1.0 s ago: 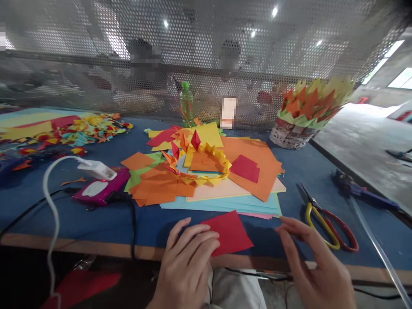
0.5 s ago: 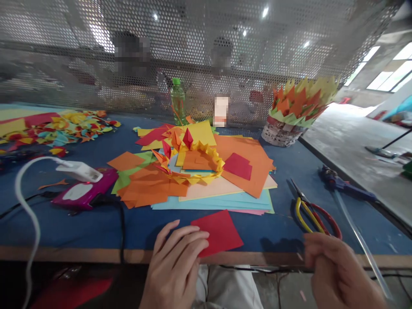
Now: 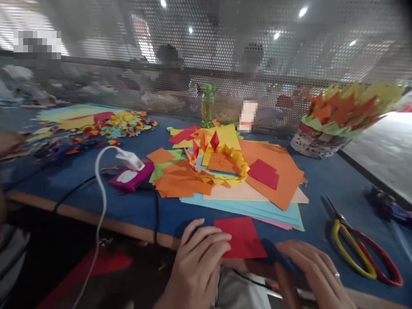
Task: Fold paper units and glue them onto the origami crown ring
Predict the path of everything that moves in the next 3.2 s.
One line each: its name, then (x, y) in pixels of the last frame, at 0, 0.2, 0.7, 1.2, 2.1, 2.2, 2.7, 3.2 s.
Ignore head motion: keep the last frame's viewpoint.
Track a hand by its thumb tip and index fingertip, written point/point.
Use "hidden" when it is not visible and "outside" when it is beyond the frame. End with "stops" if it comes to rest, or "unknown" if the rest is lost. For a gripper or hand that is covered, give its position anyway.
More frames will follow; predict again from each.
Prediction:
black smartphone: hidden hidden (134, 213) (134, 213) (134, 213) (134, 213) (138, 212) (131, 230)
left hand: (212, 248)/(231, 251) (214, 248)/(234, 252) (218, 244)/(239, 246) (218, 249)/(241, 245) (197, 257)/(211, 249) (178, 237)/(178, 220) (151, 221)/(141, 203) (147, 235)/(124, 215)
right hand: (281, 268)/(277, 250) (260, 259)/(253, 245) (268, 260)/(255, 254) (269, 261)/(258, 253) (269, 261)/(259, 252) (268, 259)/(259, 252) (267, 260)/(260, 253) (266, 263)/(260, 254)

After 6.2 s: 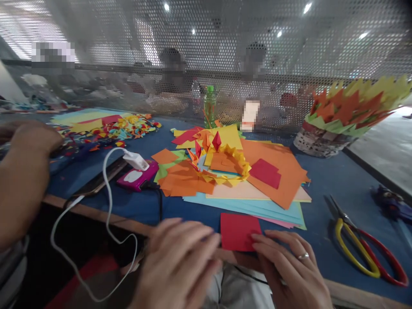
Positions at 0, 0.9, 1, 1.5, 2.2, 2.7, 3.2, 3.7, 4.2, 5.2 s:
right hand: (265, 254)/(256, 249) (267, 254)/(262, 246) (265, 255)/(263, 248) (262, 238)/(267, 240) (259, 237)/(264, 237) (258, 237)/(265, 236) unknown

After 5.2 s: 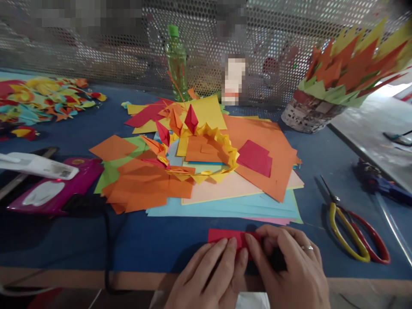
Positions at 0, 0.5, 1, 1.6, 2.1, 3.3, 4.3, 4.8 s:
left hand: (226, 279)/(242, 255) (232, 281)/(244, 257) (213, 291)/(234, 262) (193, 297)/(215, 262) (242, 306)/(246, 267) (218, 288)/(223, 259) (229, 288)/(216, 254) (216, 293)/(201, 253)
right hand: (250, 240)/(261, 237) (252, 245)/(262, 229) (264, 247)/(267, 225) (266, 248)/(269, 227) (265, 247)/(266, 227) (274, 297)/(255, 269) (256, 275)/(254, 242) (250, 257)/(242, 234)

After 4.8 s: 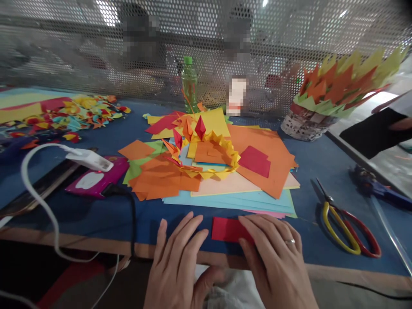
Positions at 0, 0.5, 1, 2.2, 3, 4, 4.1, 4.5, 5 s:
red paper square: (232, 230) (227, 233) (228, 234) (226, 228) stops
left hand: (218, 265)/(206, 234) (204, 258)/(203, 236) unknown
right hand: (247, 240)/(241, 221) (242, 234)/(231, 226) (244, 240)/(230, 247) (233, 246)/(238, 248) (233, 242)/(241, 252) stops

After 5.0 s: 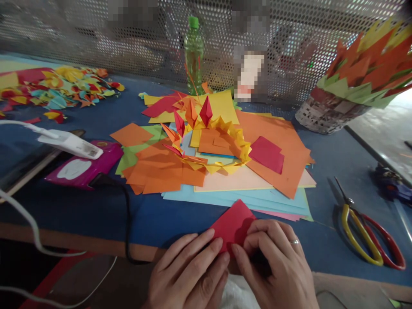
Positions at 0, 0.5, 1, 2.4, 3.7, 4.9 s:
red paper square: (233, 226) (233, 226) (235, 231) (239, 236) (230, 224) (231, 217)
left hand: (217, 270)/(229, 256) (216, 268)/(229, 256) (211, 268)/(226, 257) (197, 252)/(223, 240) (233, 250)/(247, 260) (233, 233)/(235, 244)
right hand: (241, 245)/(249, 255) (243, 245)/(251, 246) (254, 252)/(255, 245) (245, 266)/(231, 255) (273, 261)/(248, 244) (275, 258)/(249, 248)

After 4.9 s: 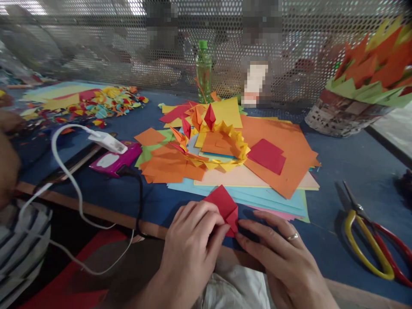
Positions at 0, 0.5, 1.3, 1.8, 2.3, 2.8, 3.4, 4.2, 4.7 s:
red paper square: (223, 209) (222, 207) (222, 209) (221, 211) (218, 211) (218, 211) (218, 212) (234, 217) (235, 217)
left hand: (223, 221)/(223, 231) (222, 222)/(222, 232) (221, 219)/(217, 219) (210, 211)/(213, 216) (235, 267)/(230, 235) (224, 258)/(216, 233) (241, 277)/(238, 246) (224, 268)/(232, 244) (222, 270)/(230, 245)
right hand: (262, 250)/(238, 238) (262, 252)/(233, 231) (253, 250)/(231, 233) (254, 251)/(231, 235) (253, 248)/(232, 234) (254, 248)/(231, 235) (256, 231)/(230, 215) (242, 231)/(246, 239) (241, 228)/(246, 238)

